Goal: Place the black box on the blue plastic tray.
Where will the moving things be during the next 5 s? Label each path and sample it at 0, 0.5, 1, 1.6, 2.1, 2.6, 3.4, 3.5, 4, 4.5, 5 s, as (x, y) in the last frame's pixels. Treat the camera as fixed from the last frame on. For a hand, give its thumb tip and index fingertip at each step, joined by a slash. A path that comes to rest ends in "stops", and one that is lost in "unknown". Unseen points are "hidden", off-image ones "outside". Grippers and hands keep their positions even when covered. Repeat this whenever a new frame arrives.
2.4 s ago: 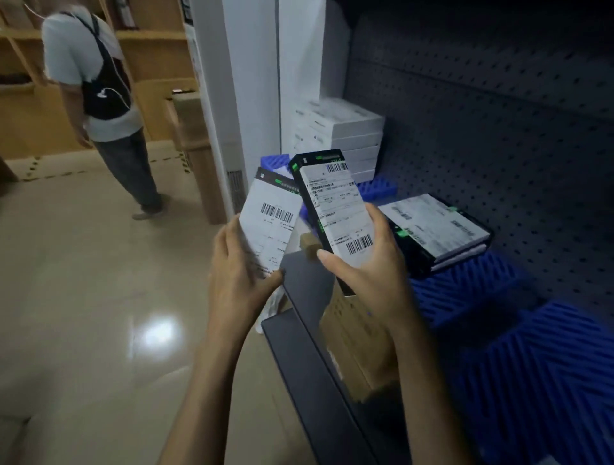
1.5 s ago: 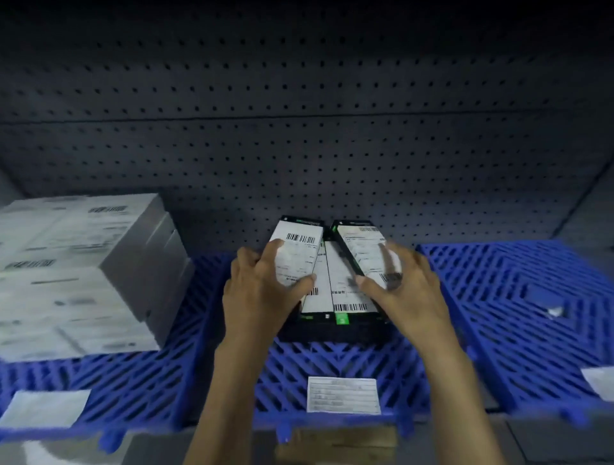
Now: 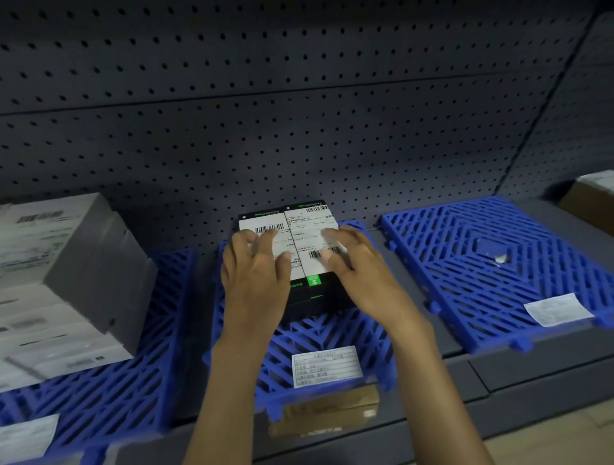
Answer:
black box with white label: (316, 242) (329, 240) stops
left hand: (286, 252)/(274, 229) (584, 301)/(584, 270) outside outside outside outside outside outside outside outside outside
right hand: (323, 249)/(324, 228) outside/(608, 302) outside outside outside outside outside outside outside outside outside

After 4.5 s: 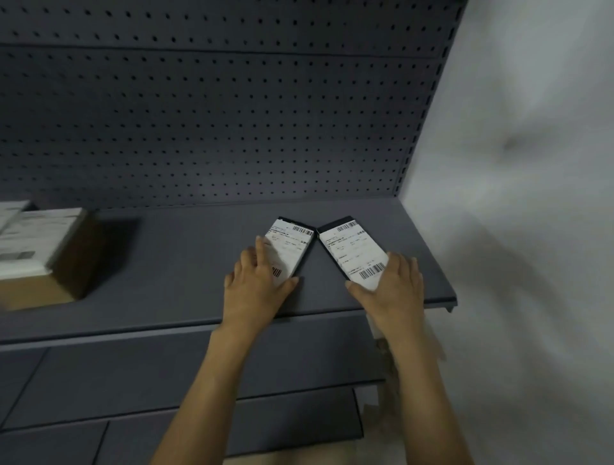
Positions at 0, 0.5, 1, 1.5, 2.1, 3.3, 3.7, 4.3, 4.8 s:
black box with white label: (282, 254) (6, 271) hidden hidden hidden hidden hidden outside outside
black box with white label: (357, 255) (127, 254) outside hidden hidden hidden hidden outside outside
left hand: (298, 272)/(253, 231) (8, 323)/outside unknown
right hand: (348, 278)/(393, 250) (116, 312)/(160, 254) outside unknown

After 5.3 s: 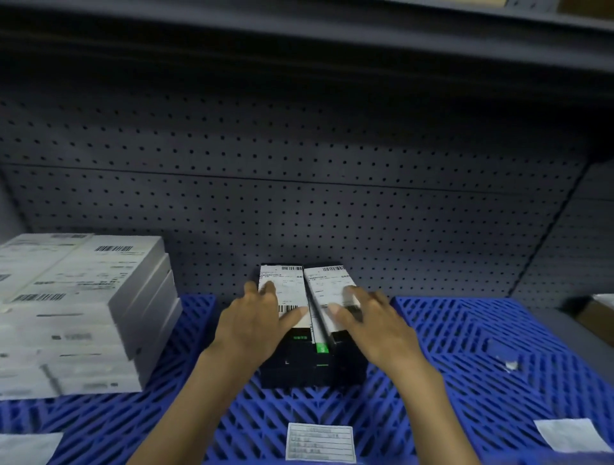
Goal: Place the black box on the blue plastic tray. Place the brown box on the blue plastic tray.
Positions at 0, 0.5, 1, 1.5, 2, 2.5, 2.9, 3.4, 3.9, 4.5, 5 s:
black box with white label: (284, 299) (288, 298) (286, 296) (300, 299) stops
brown cardboard box with white label: (600, 318) (600, 318) (600, 318) (600, 318) (600, 318) (600, 318) (600, 318) outside (613, 326) (607, 324) (596, 310)
left hand: (306, 307)/(270, 283) (305, 305)/(272, 281) (297, 303)/(273, 281) (335, 304)/(331, 268) outside outside outside outside outside outside outside
right hand: (332, 302)/(346, 286) (334, 310)/(342, 296) (339, 310)/(343, 301) (400, 336)/(406, 319) outside outside outside outside outside outside outside

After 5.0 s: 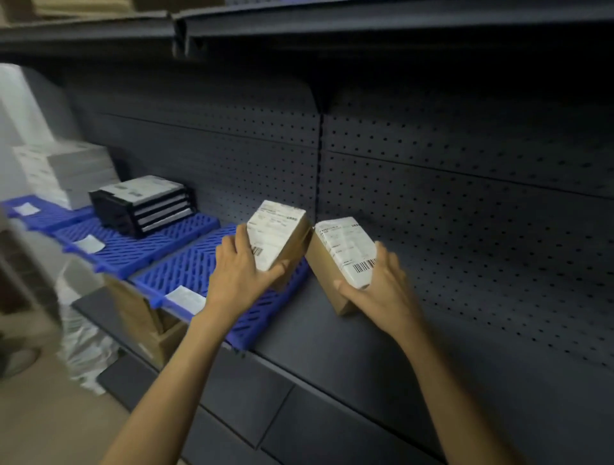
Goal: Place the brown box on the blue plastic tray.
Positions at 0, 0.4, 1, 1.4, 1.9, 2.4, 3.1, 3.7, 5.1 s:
brown cardboard box with white label: (277, 241) (208, 226) (212, 244) (218, 245) (212, 242) stops
brown cardboard box with white label: (343, 262) (271, 251) (254, 253) stops
left hand: (286, 260)/(243, 223) (211, 243)/(173, 209) (213, 248)/(202, 220) (206, 273)/(210, 220) (209, 262)/(208, 217) (218, 253)/(236, 221) outside unknown
right hand: (335, 280)/(379, 235) (255, 266)/(298, 222) (229, 258)/(269, 234) (242, 278)/(265, 233) (242, 273)/(260, 230) (257, 279)/(278, 258) unknown

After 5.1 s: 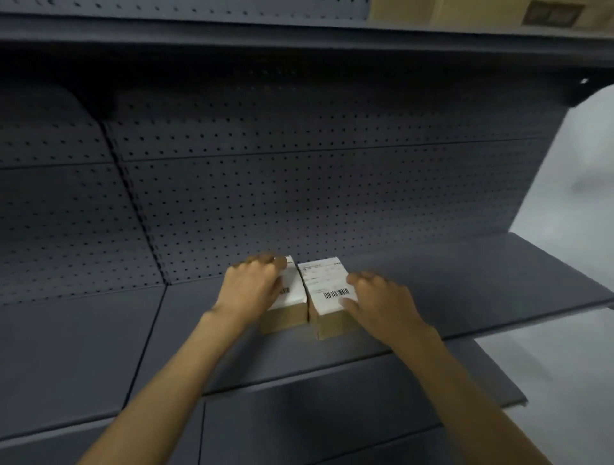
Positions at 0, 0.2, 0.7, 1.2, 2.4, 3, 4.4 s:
brown cardboard box with white label: (283, 295) (281, 294) (266, 298) (239, 302) hidden hidden outside
brown cardboard box with white label: (330, 296) (327, 297) (327, 292) (302, 288) hidden hidden outside
left hand: (278, 277)/(282, 263) (290, 273)/(270, 256) (287, 298)/(248, 274) (289, 327)/(223, 306) unknown
right hand: (338, 293)/(349, 280) (304, 299)/(344, 270) (336, 304)/(332, 257) (324, 316)/(334, 264) unknown

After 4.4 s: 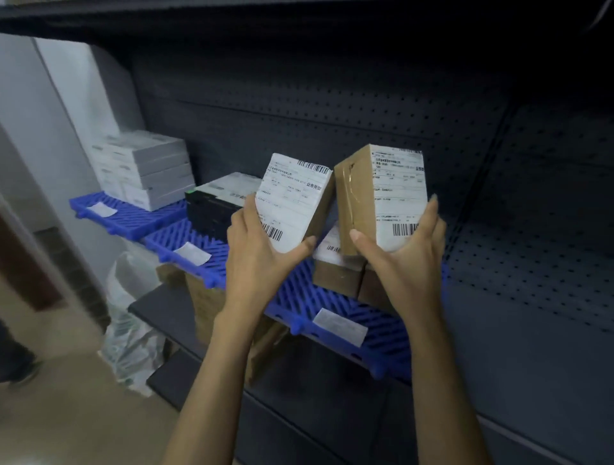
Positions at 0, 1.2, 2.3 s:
brown cardboard box with white label: (294, 204) (350, 222) (343, 221)
brown cardboard box with white label: (383, 201) (398, 229) (391, 228)
left hand: (318, 241)/(258, 192) (360, 206)/(347, 192) (334, 206)/(334, 190)
right hand: (353, 230)/(440, 190) (408, 206)/(425, 203) (393, 211)/(413, 202)

